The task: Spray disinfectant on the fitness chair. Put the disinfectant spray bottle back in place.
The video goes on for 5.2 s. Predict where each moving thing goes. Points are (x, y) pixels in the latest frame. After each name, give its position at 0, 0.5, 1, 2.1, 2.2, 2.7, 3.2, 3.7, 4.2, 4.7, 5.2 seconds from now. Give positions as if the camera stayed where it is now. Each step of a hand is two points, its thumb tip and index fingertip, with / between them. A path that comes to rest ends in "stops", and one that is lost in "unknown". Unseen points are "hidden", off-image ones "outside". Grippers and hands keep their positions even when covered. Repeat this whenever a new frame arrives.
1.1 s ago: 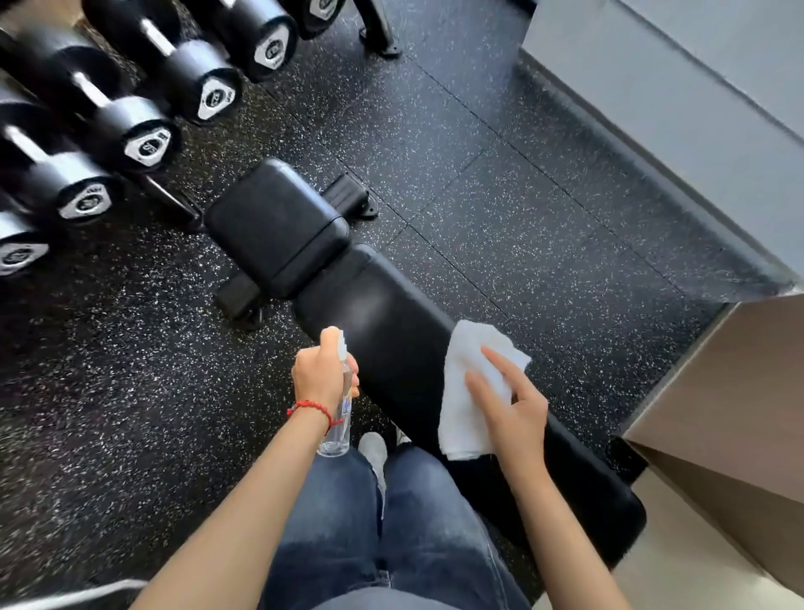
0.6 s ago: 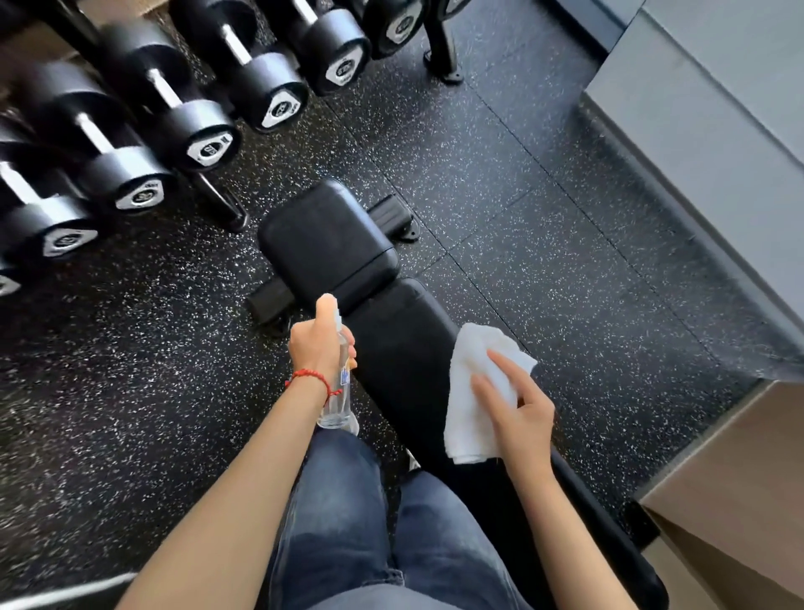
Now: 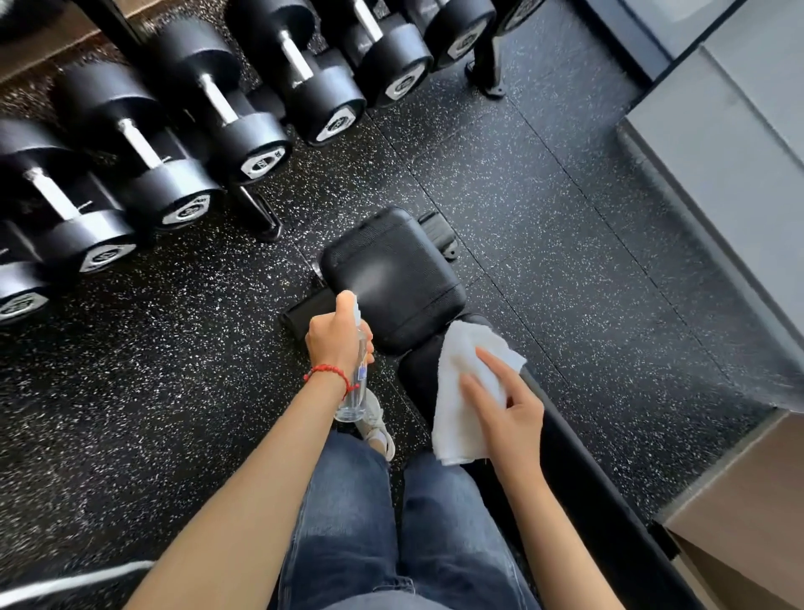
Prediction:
clear plastic spray bottle: (356, 371) (282, 359) (106, 352) outside outside outside outside outside outside outside outside
white cleaning cloth: (469, 391) (379, 327) (150, 247) outside outside outside outside outside outside outside outside
left hand: (355, 298)/(373, 336) (265, 275)/(290, 321) (20, 277)/(105, 312) outside outside outside outside outside outside unknown
right hand: (460, 378)/(473, 355) (373, 318)/(377, 290) (143, 244)/(107, 209) outside outside outside outside outside outside outside unknown

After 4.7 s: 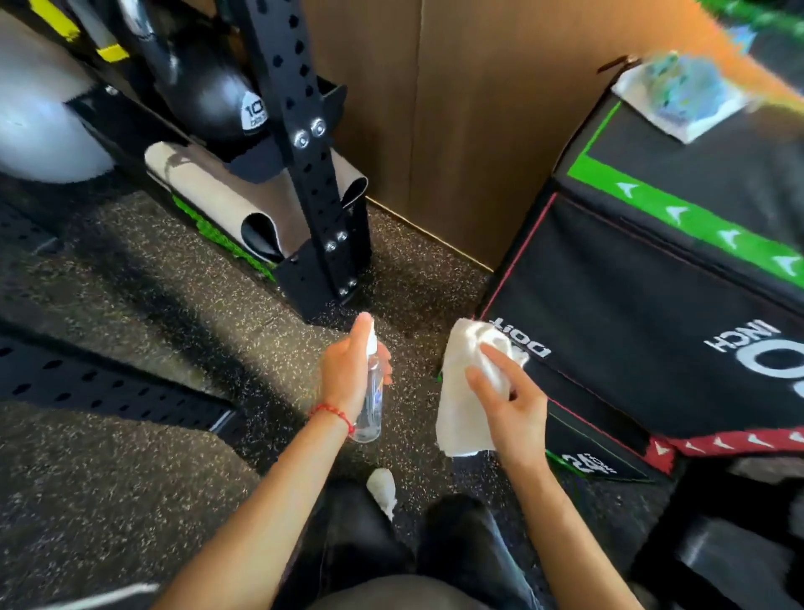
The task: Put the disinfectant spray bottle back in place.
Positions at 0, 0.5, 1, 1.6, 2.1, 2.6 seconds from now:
clear plastic spray bottle: (371, 385) (514, 291) (652, 162) (693, 110) (697, 109) (677, 126)
white cleaning cloth: (472, 385) (617, 322) (746, 207) (713, 191) (709, 198) (717, 188)
left hand: (363, 313)/(387, 357) (532, 224)/(534, 279) (682, 85)/(672, 153) (725, 49)/(717, 101) (718, 53)/(710, 105) (681, 82)/(689, 112)
right hand: (468, 368)/(479, 346) (617, 305)/(638, 286) (753, 190)/(780, 169) (707, 173)/(732, 156) (702, 185)/(731, 176) (710, 198)/(742, 183)

